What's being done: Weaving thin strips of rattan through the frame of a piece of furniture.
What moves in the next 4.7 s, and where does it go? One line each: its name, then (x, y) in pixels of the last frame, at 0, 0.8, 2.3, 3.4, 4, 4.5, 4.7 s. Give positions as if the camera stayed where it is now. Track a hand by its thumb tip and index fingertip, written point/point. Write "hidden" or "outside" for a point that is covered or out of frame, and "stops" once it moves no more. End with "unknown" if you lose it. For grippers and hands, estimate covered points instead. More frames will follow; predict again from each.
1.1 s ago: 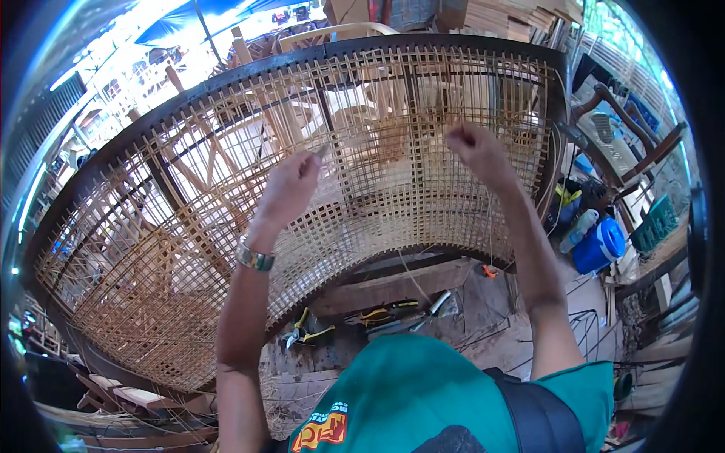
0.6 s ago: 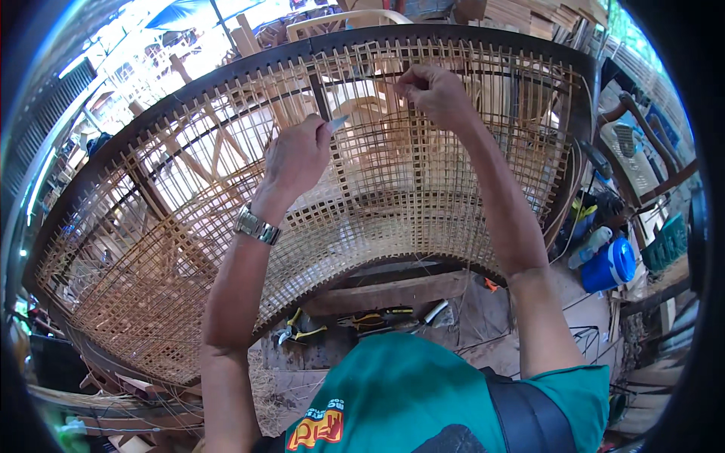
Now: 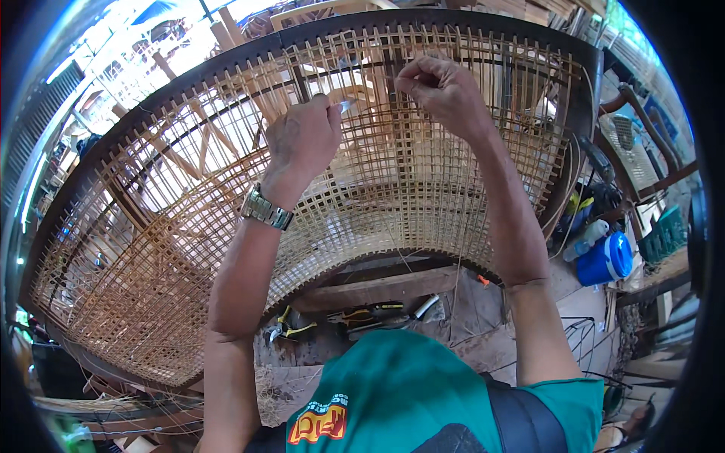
small metal knife: (342, 109) hidden (309, 128) (317, 102) (330, 100) (339, 98) (334, 101)
thin rattan strip: (393, 79) (448, 162) (396, 89) (332, 74) (337, 71) (351, 74) (350, 77)
left hand: (317, 109)/(305, 120) (333, 131)/(328, 137) (286, 138)/(272, 157) (294, 107)/(285, 117) (301, 106)/(294, 110) (311, 100)/(298, 103) (309, 96)/(297, 105)
right hand: (381, 83)/(378, 84) (443, 180)/(445, 178) (383, 93)/(383, 93) (316, 86)/(320, 77) (325, 81)/(330, 74) (340, 80)/(345, 75) (336, 83)/(343, 77)

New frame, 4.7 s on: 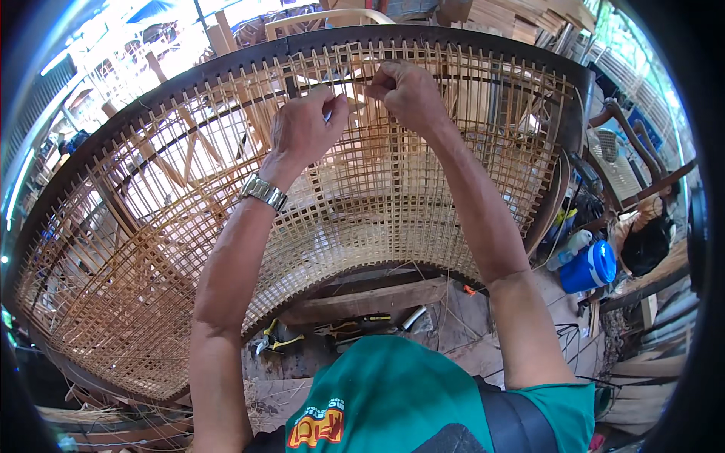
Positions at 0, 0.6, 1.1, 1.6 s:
thin rattan strip: (361, 88) (395, 114) (376, 111) (376, 116)
left hand: (324, 103)/(309, 111) (318, 126)/(310, 120) stops
right hand: (348, 93)/(354, 87) (378, 117)/(386, 115) (361, 111)/(368, 109) (364, 112)/(364, 109)

